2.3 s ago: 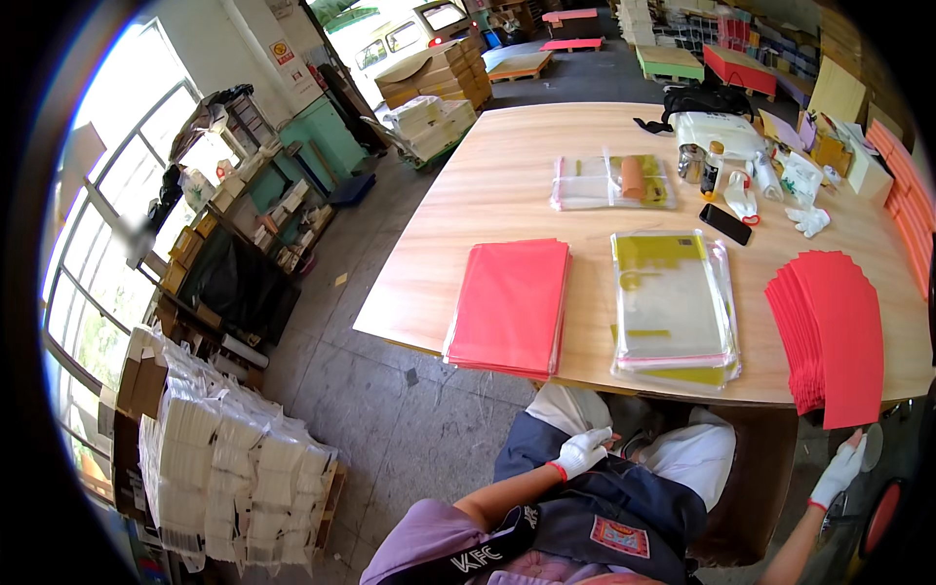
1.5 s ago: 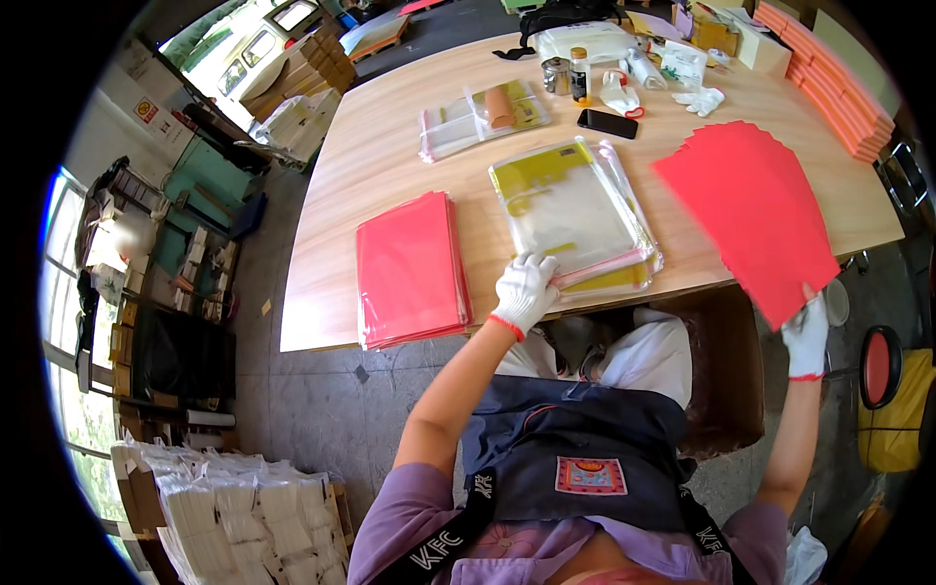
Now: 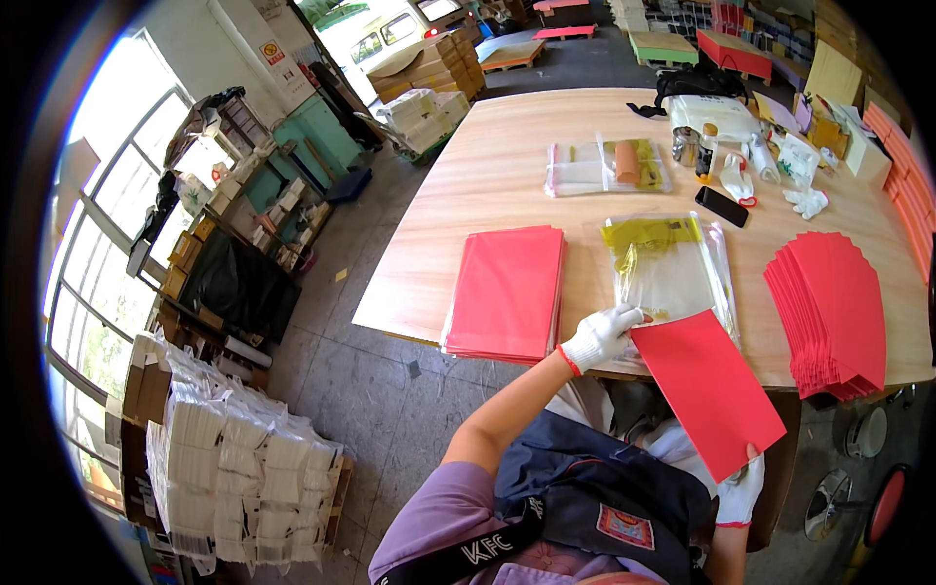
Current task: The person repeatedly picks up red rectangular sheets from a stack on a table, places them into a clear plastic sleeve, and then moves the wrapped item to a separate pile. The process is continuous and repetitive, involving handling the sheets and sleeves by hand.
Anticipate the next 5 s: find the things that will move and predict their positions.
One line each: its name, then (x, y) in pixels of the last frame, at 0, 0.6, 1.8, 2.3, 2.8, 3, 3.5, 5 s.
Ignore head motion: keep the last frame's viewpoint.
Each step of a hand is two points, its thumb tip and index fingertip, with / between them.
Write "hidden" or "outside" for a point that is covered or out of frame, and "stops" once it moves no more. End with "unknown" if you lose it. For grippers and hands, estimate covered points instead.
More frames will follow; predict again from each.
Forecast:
red rectangular sheet: (708, 389) (704, 392) (662, 314) (660, 312) (672, 319) (659, 319) (646, 333) (523, 292)
red rectangular sheet: (844, 307) (844, 307) (844, 307) (844, 307) (844, 307) (844, 307) (844, 307) (860, 324)
clear plastic sleeve: (658, 281) (656, 283) (660, 308) (661, 307) (673, 316) (656, 319) (643, 333) (523, 292)
left hand: (625, 330)/(645, 320) (649, 346)/(617, 318) (629, 393)/(633, 398) (607, 384)/(612, 388) (601, 393)/(598, 382) (592, 394)/(601, 382) (577, 385)/(575, 375) (455, 338)/(448, 321)
right hand: (753, 439)/(750, 428) (746, 450)/(743, 435) (657, 403)/(648, 399) (616, 391)/(625, 388) (762, 503)/(769, 497) (733, 436)/(743, 427) (690, 389)/(692, 397) (871, 391)/(864, 391)

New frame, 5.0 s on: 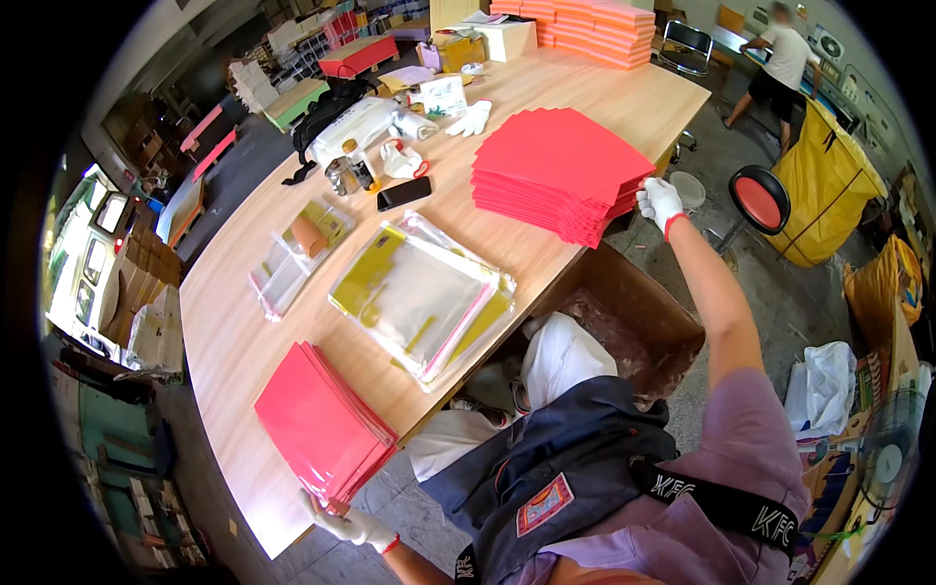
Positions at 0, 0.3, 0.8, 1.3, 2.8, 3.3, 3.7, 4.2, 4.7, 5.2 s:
red rectangular sheet: (582, 155) (569, 152) (533, 216) (513, 325) (446, 315) (433, 315) (432, 326) (429, 330) (426, 350) (318, 421)
clear plastic sleeve: (415, 297) (415, 297) (405, 299) (405, 299) (437, 310) (431, 314) (432, 326) (429, 330) (426, 350) (317, 421)
left hand: (327, 501)/(308, 495) (375, 452)/(367, 444) (414, 356)/(405, 349) (399, 354)/(400, 348) (500, 378)/(500, 372) (458, 403)/(463, 402) (449, 417)/(454, 418) (453, 417)/(448, 414) (419, 421)/(406, 402) (331, 499)/(320, 492)
right hand: (645, 178)/(640, 184) (629, 158)/(632, 167) (612, 196)/(601, 192) (589, 318)/(580, 314) (518, 352)/(504, 344) (473, 401)/(475, 390) (586, 275)/(585, 280) (531, 349)/(516, 331) (513, 350)/(512, 355) (371, 425)/(390, 425)

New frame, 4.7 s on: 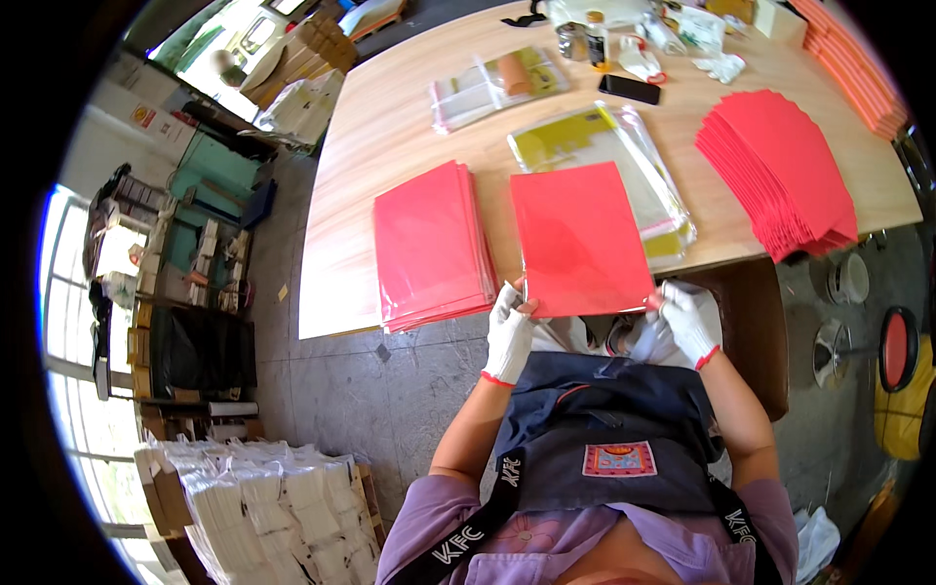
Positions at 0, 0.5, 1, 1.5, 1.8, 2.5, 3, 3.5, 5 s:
red rectangular sheet: (579, 240) (436, 240) (452, 253) (451, 254) (449, 247) (430, 245) stops
red rectangular sheet: (791, 164) (791, 164) (791, 164) (791, 164) (791, 164) (804, 170) (802, 194) (676, 311) (628, 255)
clear plastic sleeve: (579, 240) (436, 240) (452, 253) (451, 254) (449, 247) (430, 245) stops
clear plastic sleeve: hidden (596, 185) (596, 185) (596, 185) (596, 185) (596, 185) (596, 185) (593, 185) (611, 226)
left hand: (533, 298)/(531, 274) (396, 315)/(391, 304) (408, 314)/(389, 306) (390, 282)/(383, 278) (388, 277)/(377, 265) (505, 311)/(501, 290) (579, 273)/(575, 246) (564, 233)/(567, 222) (617, 308)/(627, 302)
right hand: (653, 295)/(649, 298) (484, 274)/(501, 284) (454, 182)/(461, 165) (476, 214)/(501, 197) (489, 213)/(507, 187) (816, 218)/(812, 233) (831, 257)/(830, 251) (762, 321)/(746, 310) (670, 313)/(663, 306)

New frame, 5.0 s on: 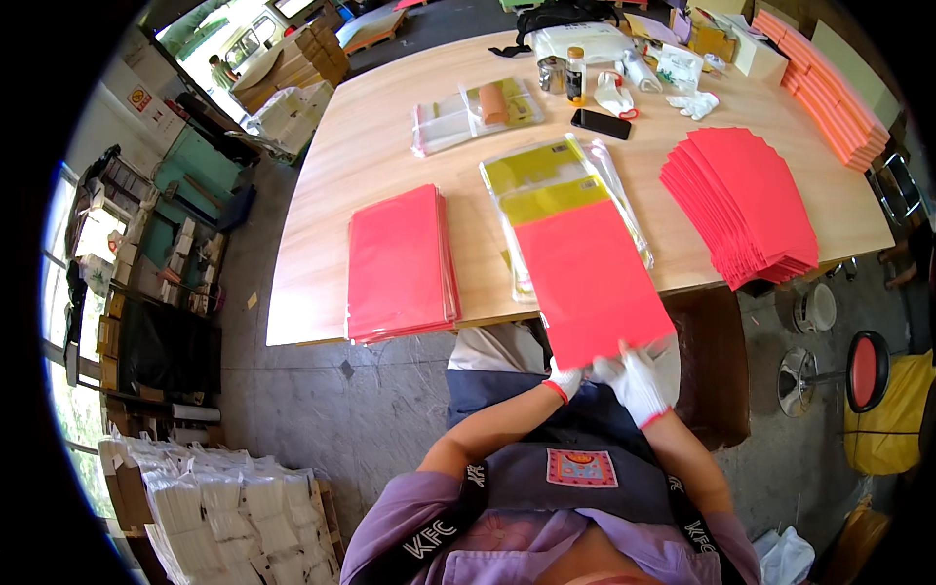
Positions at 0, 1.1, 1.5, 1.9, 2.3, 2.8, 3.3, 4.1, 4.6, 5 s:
red rectangular sheet: (591, 282) (570, 250) (566, 250) (539, 263) (499, 257) (402, 261) stops
red rectangular sheet: (758, 193) (758, 193) (758, 193) (758, 193) (758, 193) (758, 193) (758, 193) (746, 168) (649, 313) (639, 299)
clear plastic sleeve: (576, 254) (570, 250) (566, 250) (539, 263) (498, 257) (401, 261) stops
left hand: (577, 334)/(588, 328) (525, 335)/(527, 339) (528, 340)/(527, 332) (497, 332)/(490, 326) (456, 323)/(451, 296) (350, 323)/(340, 304) (357, 321)/(335, 303) (541, 289)/(536, 272) (531, 261)/(534, 252) (529, 255)/(538, 248)
right hand: (629, 339)/(622, 332) (744, 347)/(746, 347) (647, 327)/(651, 309) (634, 323)/(641, 332) (565, 324)/(557, 320) (449, 301)/(473, 301) (589, 287)/(587, 283) (800, 214)/(792, 215) (750, 330)/(731, 317) (703, 352)/(697, 339)

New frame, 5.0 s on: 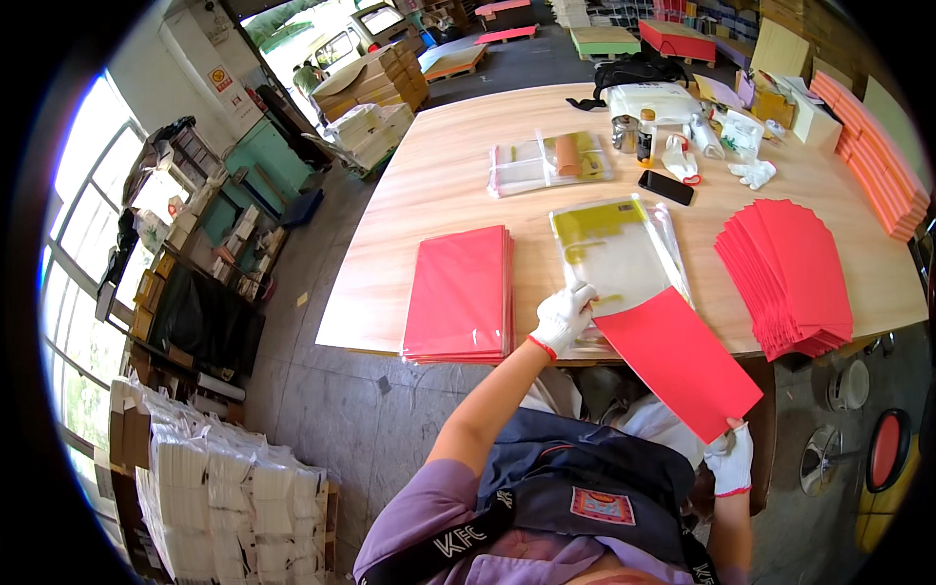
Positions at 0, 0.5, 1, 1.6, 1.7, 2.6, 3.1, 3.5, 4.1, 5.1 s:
red rectangular sheet: (679, 360) (676, 362) (666, 372) (680, 380) (665, 382) (663, 347) (652, 368) (620, 302) (620, 300) (599, 322)
clear plastic sleeve: (613, 266) (609, 268) (617, 270) (611, 262) (611, 263) (605, 267) (604, 301) (619, 297) (619, 297) (599, 322)
left hand: (583, 306)/(592, 300) (598, 323)/(599, 294) (600, 320)/(619, 312) (592, 295)/(596, 284) (587, 291)/(593, 281) (577, 297)/(591, 286) (600, 350)/(621, 347) (612, 388)/(620, 383) (570, 376)/(576, 381) (549, 383)/(544, 381)
right hand: (732, 417)/(728, 404) (713, 421)/(709, 407) (708, 436)/(702, 424) (744, 427)/(735, 405) (740, 419)/(729, 406) (708, 405)/(709, 390) (691, 428)/(682, 412) (651, 375)/(639, 367) (582, 383)/(589, 379) (650, 381)/(662, 379)

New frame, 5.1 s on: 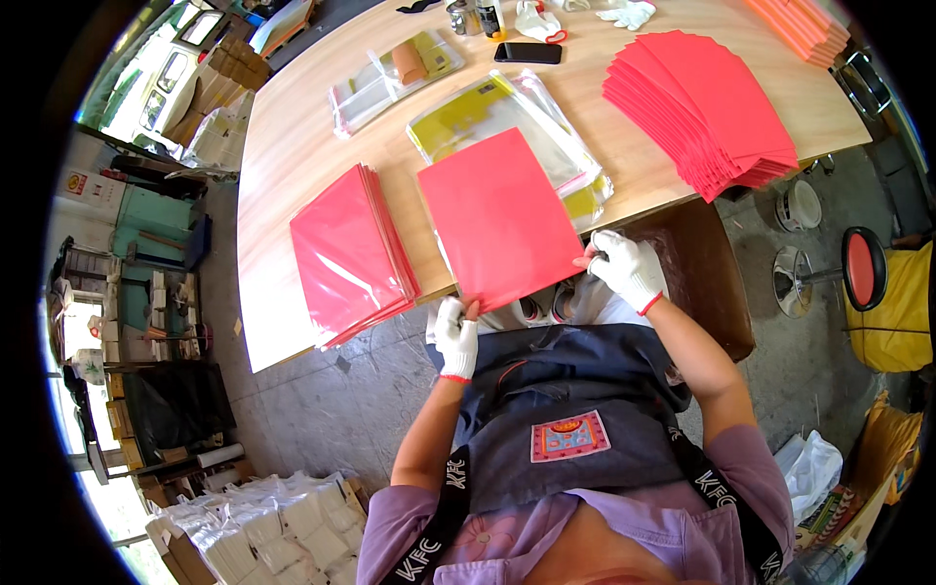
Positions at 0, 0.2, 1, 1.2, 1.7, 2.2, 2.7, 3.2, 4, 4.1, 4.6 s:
red rectangular sheet: (500, 219) (494, 227) (346, 257) stops
red rectangular sheet: (720, 99) (720, 99) (720, 99) (720, 99) (725, 100) (732, 91) (603, 232) (593, 238) (584, 245) (591, 244) (582, 221)
clear plastic sleeve: (500, 219) (494, 227) (346, 257) stops
clear plastic sleeve: hidden hidden (494, 159) (494, 159) (494, 159) (502, 149) (492, 154) (490, 155) (478, 162) stops
left hand: (475, 305)/(468, 305) (463, 299)/(454, 288) (321, 337)/(307, 326) (311, 351)/(295, 342) (389, 306)/(380, 292) (491, 222)/(485, 206) (465, 214)/(468, 203) (476, 216)/(487, 200) (460, 226)/(459, 222) (469, 219)/(460, 210) (463, 218)/(469, 206)
right hand: (580, 262)/(594, 255) (591, 248)/(600, 259) (441, 261)/(445, 267) (642, 195)/(634, 186) (751, 150)/(729, 152) (771, 135)/(767, 131) (683, 267)/(673, 255) (665, 286)/(654, 270) (666, 281)/(654, 267) (674, 272)/(662, 259) (670, 250)/(665, 244)

